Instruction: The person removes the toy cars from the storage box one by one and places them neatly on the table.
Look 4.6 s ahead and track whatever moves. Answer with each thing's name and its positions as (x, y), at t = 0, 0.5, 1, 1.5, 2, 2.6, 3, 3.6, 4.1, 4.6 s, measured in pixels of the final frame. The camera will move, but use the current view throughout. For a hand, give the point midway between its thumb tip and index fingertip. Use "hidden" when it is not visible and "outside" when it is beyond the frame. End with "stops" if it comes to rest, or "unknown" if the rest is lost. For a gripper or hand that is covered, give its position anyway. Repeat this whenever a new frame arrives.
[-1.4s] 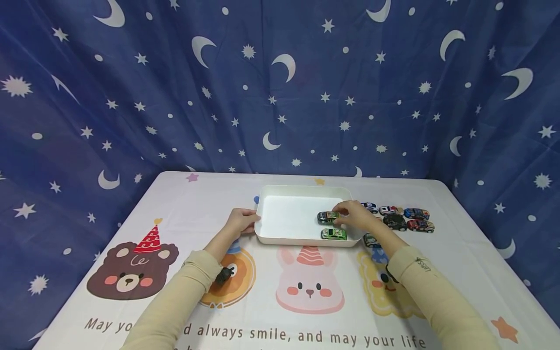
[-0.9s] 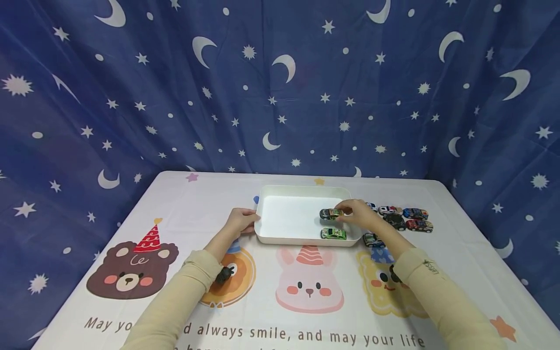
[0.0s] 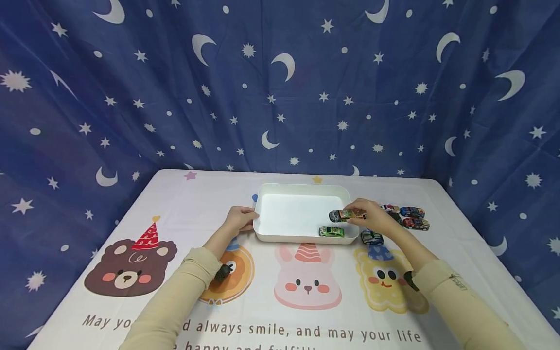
black and olive green toy car: (342, 216) (356, 220) (374, 224) (390, 229) (398, 234) stops
right hand: (345, 216) (358, 221) (376, 225) (391, 230) (400, 234) (399, 237) (398, 238) (391, 224) (360, 216) (336, 224)

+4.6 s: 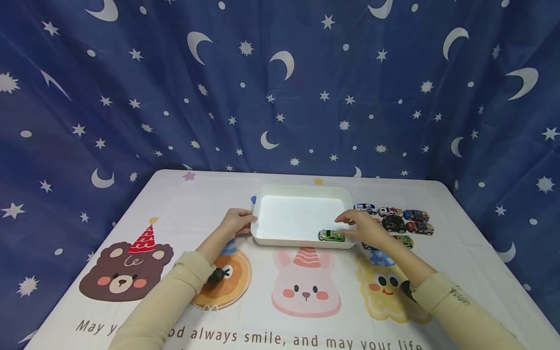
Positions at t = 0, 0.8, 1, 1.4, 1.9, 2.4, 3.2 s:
bright green toy car: (332, 235) (332, 235) (331, 234) (331, 231) (336, 232) (360, 233) (408, 236)
right hand: (337, 228) (334, 234) (333, 233) (333, 228) (339, 229) (363, 230) (409, 236)

